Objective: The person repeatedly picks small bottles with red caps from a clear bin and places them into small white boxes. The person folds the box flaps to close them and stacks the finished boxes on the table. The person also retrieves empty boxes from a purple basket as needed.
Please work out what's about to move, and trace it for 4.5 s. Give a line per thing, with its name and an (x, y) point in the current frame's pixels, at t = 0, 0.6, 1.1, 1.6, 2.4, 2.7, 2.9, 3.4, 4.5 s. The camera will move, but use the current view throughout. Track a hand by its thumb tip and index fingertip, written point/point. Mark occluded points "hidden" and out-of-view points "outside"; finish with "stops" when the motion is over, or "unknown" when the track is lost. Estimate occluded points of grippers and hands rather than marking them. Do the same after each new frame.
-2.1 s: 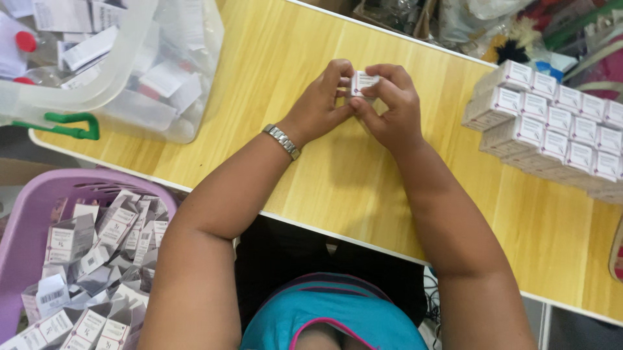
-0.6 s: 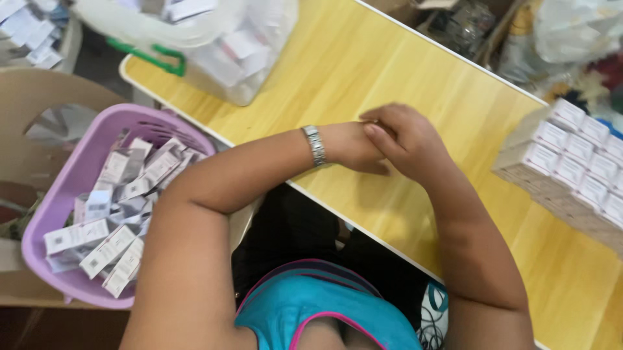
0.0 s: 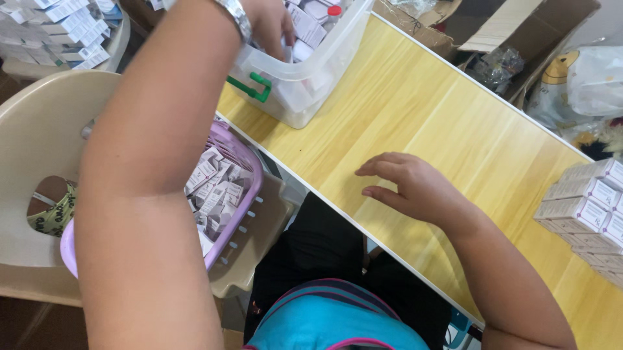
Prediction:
folded paper leaflet: hidden hidden (443, 27) (460, 34) (435, 152) (424, 157) (429, 162) (417, 148) (417, 148)
small red-capped bottle: hidden hidden (332, 32) (338, 7) (421, 138) (427, 140) (432, 146) (424, 136) (424, 136)
right hand: (365, 193)/(361, 176) (387, 46)/(403, 10) (454, 32)/(461, 42) (464, 45)/(470, 48) (434, 147)/(443, 146) (435, 147)/(434, 145) (442, 144)/(437, 140) (461, 148)/(465, 139) (303, 202)/(294, 191)

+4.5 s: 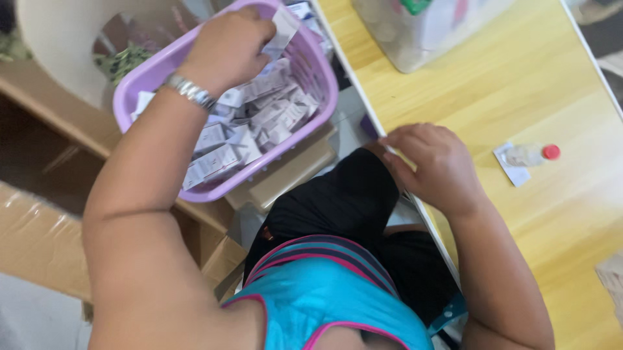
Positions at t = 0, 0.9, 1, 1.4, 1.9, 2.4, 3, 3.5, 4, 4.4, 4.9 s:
small white medicine box: (279, 32) outside outside outside outside outside outside outside outside outside outside
left hand: (264, 58)/(266, 43) outside outside outside outside outside (602, 225)/outside (599, 233)/outside (620, 219)/outside outside (610, 210)/outside
right hand: (388, 155)/(387, 140) outside outside outside (614, 236)/outside outside (602, 235)/outside (611, 231)/outside outside outside outside

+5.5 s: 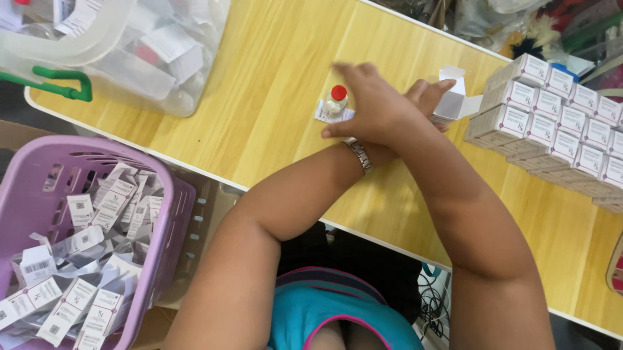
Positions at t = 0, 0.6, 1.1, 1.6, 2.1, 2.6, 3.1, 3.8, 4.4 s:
folded paper leaflet: (334, 114) (323, 119) (368, 92) (430, 55) (436, 76) (428, 85) (422, 84) (428, 71) hidden
small red-capped bottle: (335, 101) (333, 112) (330, 120) (467, 59) (453, 88) (453, 81) (438, 85) (450, 64) (454, 52)
small white medicine box: (449, 103) (447, 105) (448, 104) (424, 91) (427, 91) (423, 99) (418, 99) (424, 82) (426, 78)
left hand: (439, 129)/(445, 84) (444, 131)/(450, 81) (442, 129)/(449, 82) (422, 110)/(429, 72) (418, 99)/(427, 86) (415, 97)/(426, 91) (414, 92)/(429, 86) (422, 92)/(424, 64) (426, 84)/(432, 36)
right hand: (329, 132)/(341, 65) (340, 129)/(329, 102) (339, 138)/(330, 111) (431, 72)/(452, 28) (428, 111)/(456, 56) (422, 99)/(457, 51) (425, 86)/(434, 70) (429, 86)/(457, 27) (442, 67)/(466, 22)

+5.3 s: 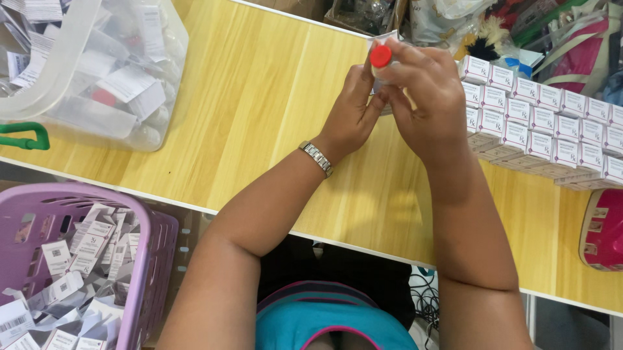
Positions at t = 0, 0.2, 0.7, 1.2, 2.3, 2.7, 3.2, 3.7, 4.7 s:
small red-capped bottle: (383, 66) (399, 54) (410, 50) (397, 65) (393, 71) (390, 69) (394, 65) (397, 63) (397, 71)
left hand: (385, 95)/(383, 51) (389, 95)/(377, 43) (390, 94)/(388, 47) (387, 94)/(386, 57) (387, 98)/(366, 65) (383, 97)/(376, 66) (386, 99)/(382, 56) (381, 99)/(383, 56) (383, 103)/(371, 49)
right hand: (384, 85)/(388, 70) (393, 75)/(408, 58) (404, 70)/(402, 65) (389, 88)/(411, 39) (387, 88)/(400, 40) (386, 86)/(396, 42) (387, 80)/(406, 36) (388, 75)/(409, 35) (393, 87)/(405, 64)

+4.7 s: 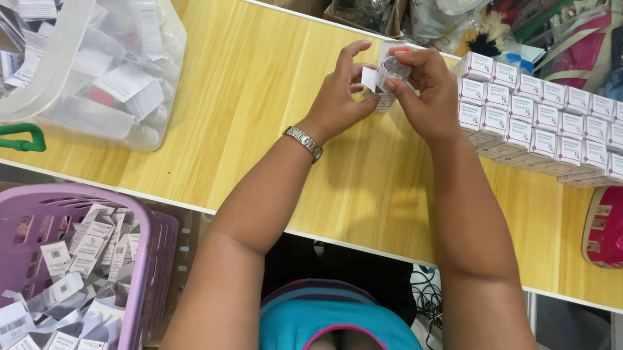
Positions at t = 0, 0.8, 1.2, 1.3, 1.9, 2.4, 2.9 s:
small red-capped bottle: (394, 67) (393, 65) (389, 69) (389, 71) (380, 75) (378, 73) hidden
small white medicine box: (383, 91) (383, 90) (380, 85) (379, 84) (379, 80) (374, 75) (375, 84)
left hand: (381, 99)/(367, 45) (380, 97)/(373, 72) (379, 92)/(369, 70) (379, 93)/(367, 67) (376, 86)/(361, 65) (358, 86)/(370, 67) (374, 107)/(368, 53)
right hand: (390, 83)/(402, 60) (387, 79)/(397, 56) (378, 84)/(390, 63) (377, 85)/(390, 65) (373, 84)/(401, 44) (419, 68)/(418, 51) (384, 80)/(420, 43)

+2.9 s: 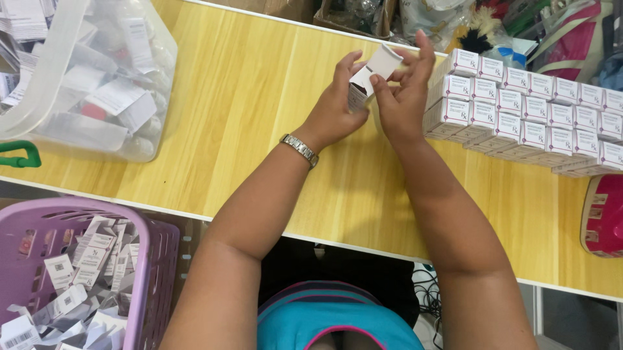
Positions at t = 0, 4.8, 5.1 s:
small white medicine box: (366, 85) (419, 90) (419, 90)
right hand: (375, 80)/(408, 43) (294, 157)/(290, 141) (299, 168)/(293, 149)

